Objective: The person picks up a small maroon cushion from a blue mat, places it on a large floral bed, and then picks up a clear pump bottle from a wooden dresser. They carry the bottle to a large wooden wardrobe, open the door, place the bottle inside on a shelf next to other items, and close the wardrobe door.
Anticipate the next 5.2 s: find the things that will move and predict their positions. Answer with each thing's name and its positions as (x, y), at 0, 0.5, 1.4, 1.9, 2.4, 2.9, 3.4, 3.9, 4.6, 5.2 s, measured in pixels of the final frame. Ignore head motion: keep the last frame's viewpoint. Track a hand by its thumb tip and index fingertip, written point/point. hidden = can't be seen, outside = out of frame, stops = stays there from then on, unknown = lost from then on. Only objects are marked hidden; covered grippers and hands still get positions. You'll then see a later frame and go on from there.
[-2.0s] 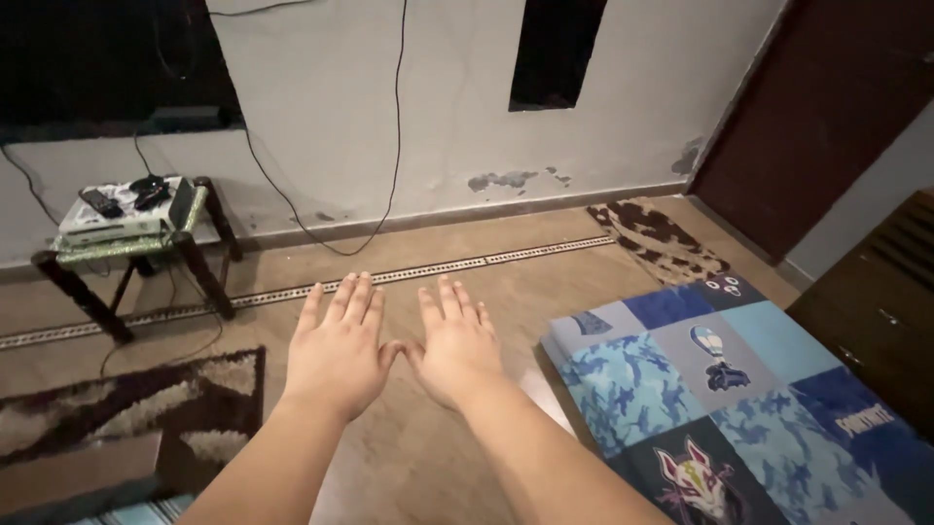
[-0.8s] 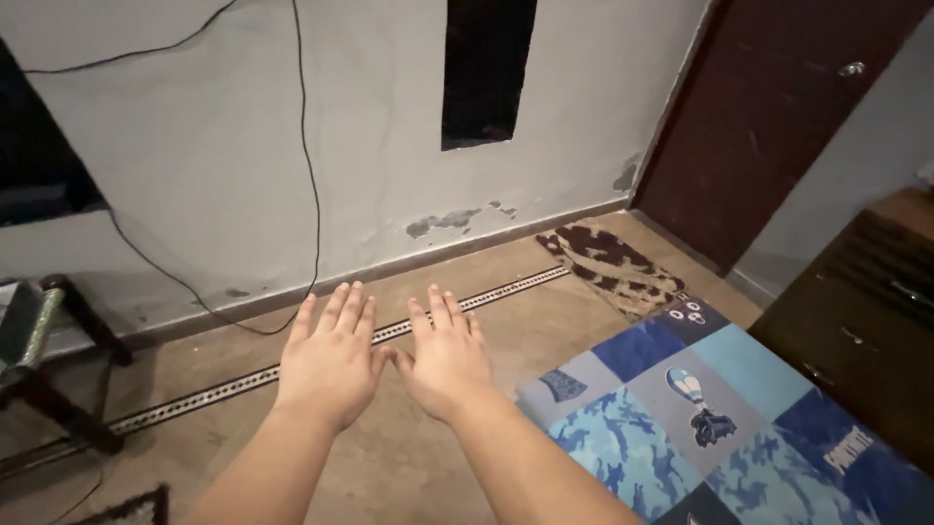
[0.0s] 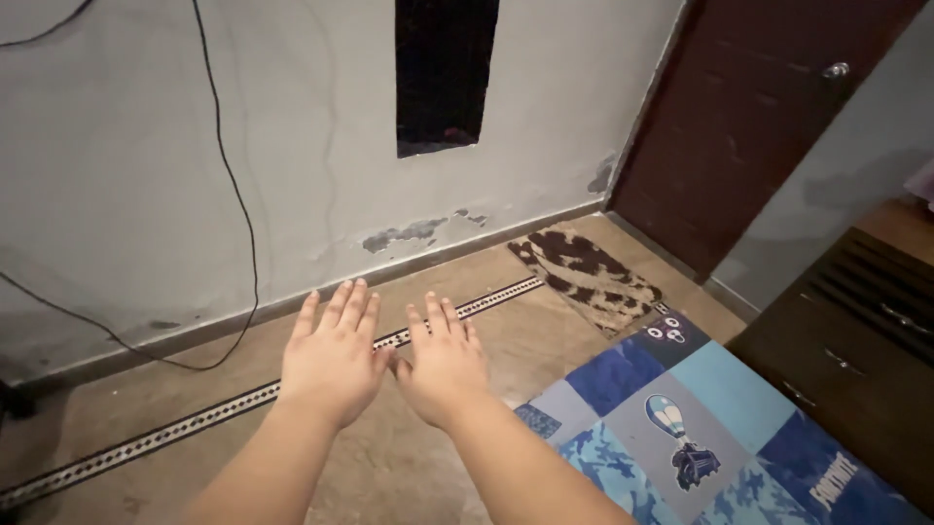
left hand: (389, 352)/(373, 291) (386, 259)/(378, 212) (394, 188)/(393, 153) (464, 149)/(464, 118) (519, 137)/(519, 110) (562, 124)/(567, 99) (589, 113)/(599, 92) (618, 113)/(632, 93) (709, 124)/(725, 103) (758, 131)/(776, 113)
right hand: (389, 360)/(414, 307) (389, 267)/(414, 228) (396, 203)/(419, 176) (467, 163)/(489, 143) (522, 146)/(545, 128) (562, 136)/(586, 119) (589, 118)/(617, 107) (620, 118)/(648, 109) (710, 131)/(740, 120) (756, 139)/(790, 128)

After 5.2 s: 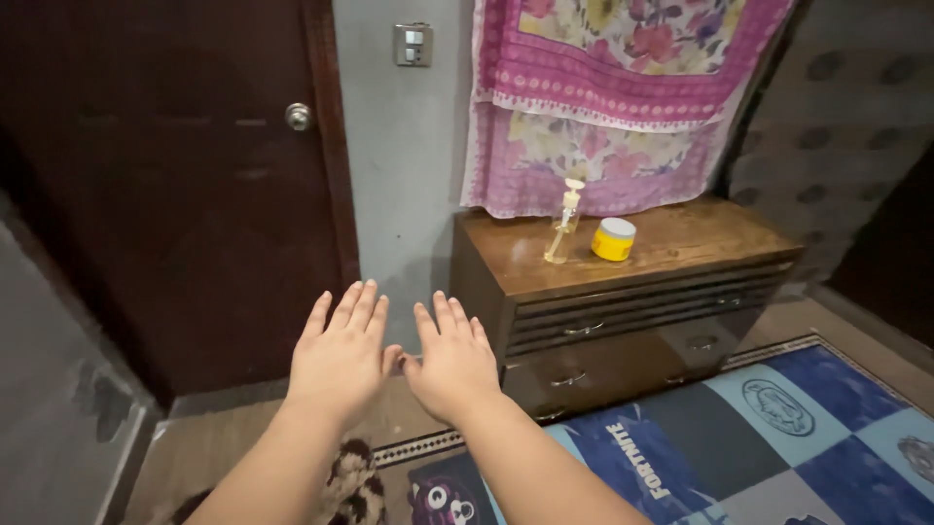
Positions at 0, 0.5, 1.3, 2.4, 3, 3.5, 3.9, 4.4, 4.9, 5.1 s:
left hand: (396, 350)/(380, 295) (398, 276)/(395, 229) (437, 240)/(442, 198) (515, 198)/(520, 162) (538, 194)/(548, 166) (539, 213)/(552, 193) (546, 222)/(560, 204) (551, 226)/(567, 211) (552, 228)/(568, 212) (555, 232)/(575, 214)
right hand: (404, 360)/(422, 304) (405, 282)/(431, 243) (444, 253)/(469, 219) (527, 209)/(560, 185) (541, 208)/(577, 194) (545, 229)/(588, 224) (546, 238)/(591, 233) (553, 227)/(587, 226) (547, 233)/(575, 236) (553, 232)/(582, 238)

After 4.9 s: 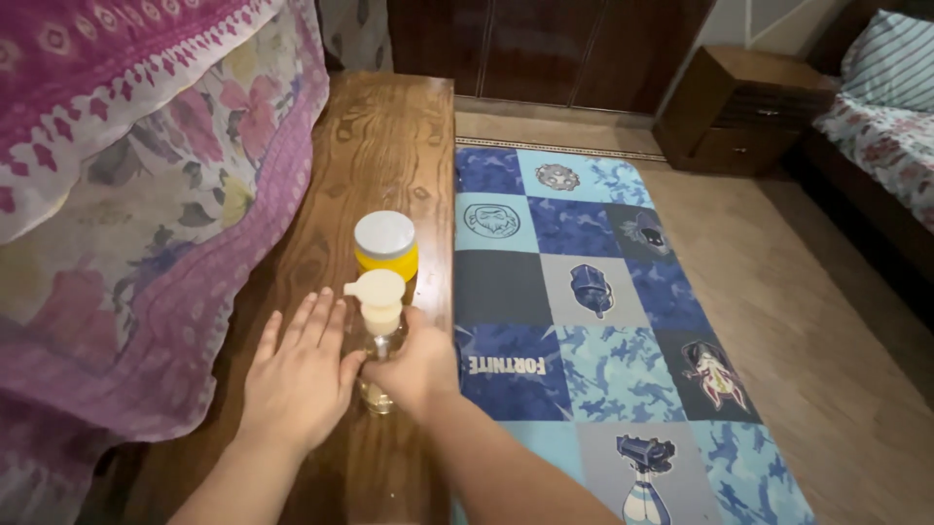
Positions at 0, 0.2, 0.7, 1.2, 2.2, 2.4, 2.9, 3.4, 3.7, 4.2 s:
clear pump bottle with cream pump: (382, 346) (420, 350) (584, 379) outside outside outside outside outside outside outside
left hand: (358, 351)/(337, 296) (390, 359)/(371, 297) (532, 370)/(509, 288) (877, 483)/(870, 359) outside outside outside outside outside outside
right hand: (363, 366)/(393, 319) (399, 370)/(431, 324) (552, 400)/(597, 324) outside outside outside outside outside outside outside

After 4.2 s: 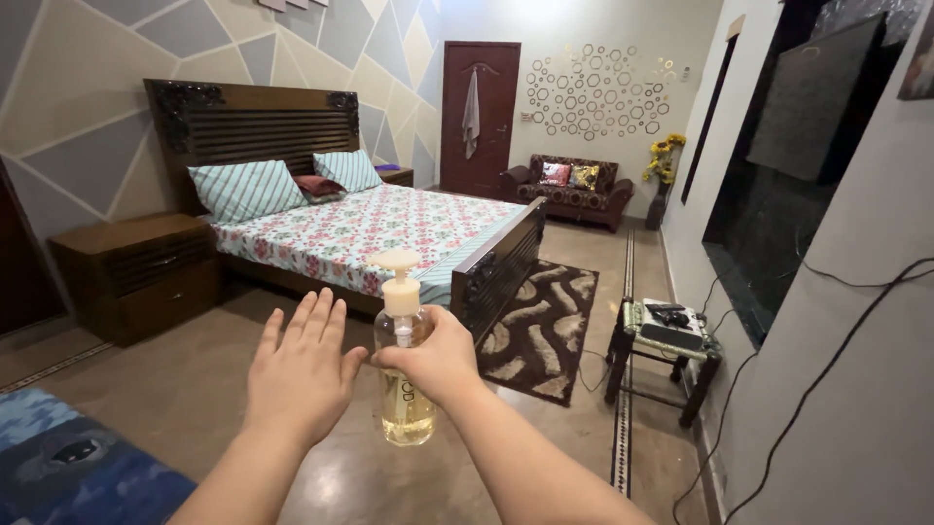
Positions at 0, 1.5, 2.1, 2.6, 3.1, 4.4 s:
clear pump bottle with cream pump: (404, 351) (383, 261) (424, 245) (452, 236) (441, 226) (367, 197)
left hand: (360, 350)/(337, 297) (356, 255)/(342, 219) (402, 245)/(386, 218) (430, 237)/(414, 211) (421, 223)/(406, 199) (352, 195)/(335, 175)
right hand: (375, 357)/(402, 323) (368, 260)/(387, 246) (412, 245)/(421, 229) (443, 237)/(449, 224) (432, 226)/(437, 215) (360, 196)/(362, 187)

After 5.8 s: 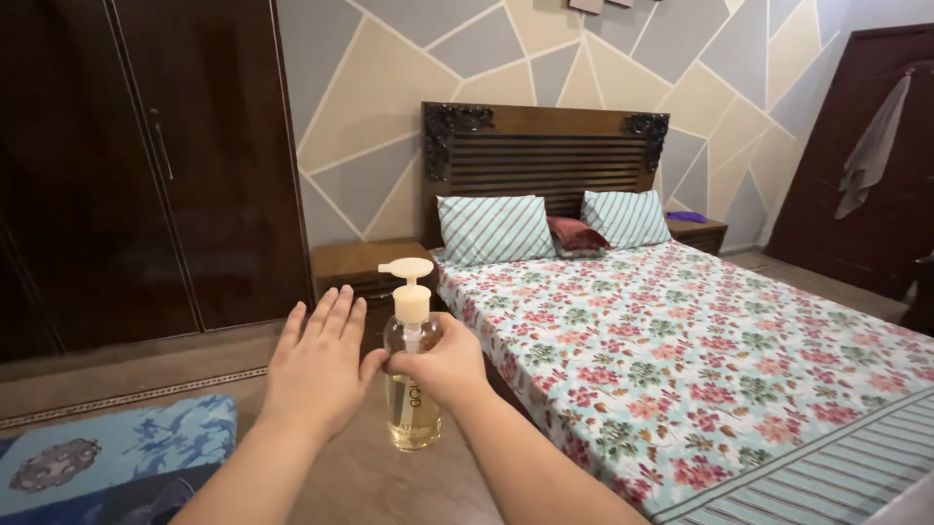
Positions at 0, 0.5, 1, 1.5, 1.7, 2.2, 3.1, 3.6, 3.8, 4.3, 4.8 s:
clear pump bottle with cream pump: (413, 359) (343, 306) (304, 286) (299, 261) (304, 247) (327, 223) (297, 205) (267, 192) (262, 192) (258, 192) (271, 189)
left hand: (379, 350)/(357, 294) (316, 297)/(299, 248) (272, 278)/(255, 232) (267, 260)/(250, 221) (275, 244)/(258, 207) (303, 222)/(285, 192) (275, 204)/(257, 179) (245, 189)/(229, 165) (241, 191)/(225, 167) (239, 191)/(222, 168) (254, 186)/(238, 166)
right hand: (388, 361)/(410, 328) (321, 308)/(346, 281) (280, 286)/(308, 263) (279, 261)/(302, 242) (287, 246)/(305, 230) (314, 224)/(326, 209) (285, 205)/(297, 193) (255, 192)/(268, 181) (250, 191)/(263, 181) (247, 192)/(258, 183) (262, 188)/(269, 180)

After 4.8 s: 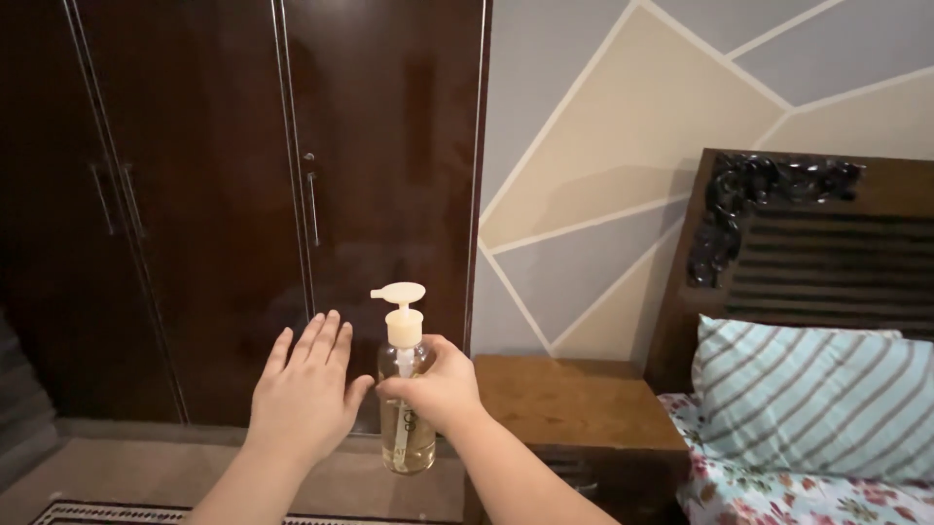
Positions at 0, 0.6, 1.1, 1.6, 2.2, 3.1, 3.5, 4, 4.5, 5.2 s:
clear pump bottle with cream pump: (406, 381) (423, 352) (379, 311) (340, 284) (345, 256) (347, 254) (323, 265) (314, 258) (311, 247) (299, 220)
left hand: (367, 378)/(343, 320) (389, 345)/(367, 299) (344, 308)/(327, 271) (317, 277)/(303, 243) (323, 254)/(313, 225) (322, 247)/(313, 214) (299, 250)/(291, 217) (295, 253)/(284, 223) (296, 239)/(291, 217) (299, 231)/(287, 197)
right hand: (381, 390)/(408, 347) (407, 357)/(422, 327) (362, 314)/(379, 292) (324, 285)/(342, 267) (328, 252)/(347, 240) (329, 252)/(350, 239) (308, 264)/(328, 249) (299, 256)/(320, 244) (300, 239)/(319, 233) (281, 204)/(319, 205)

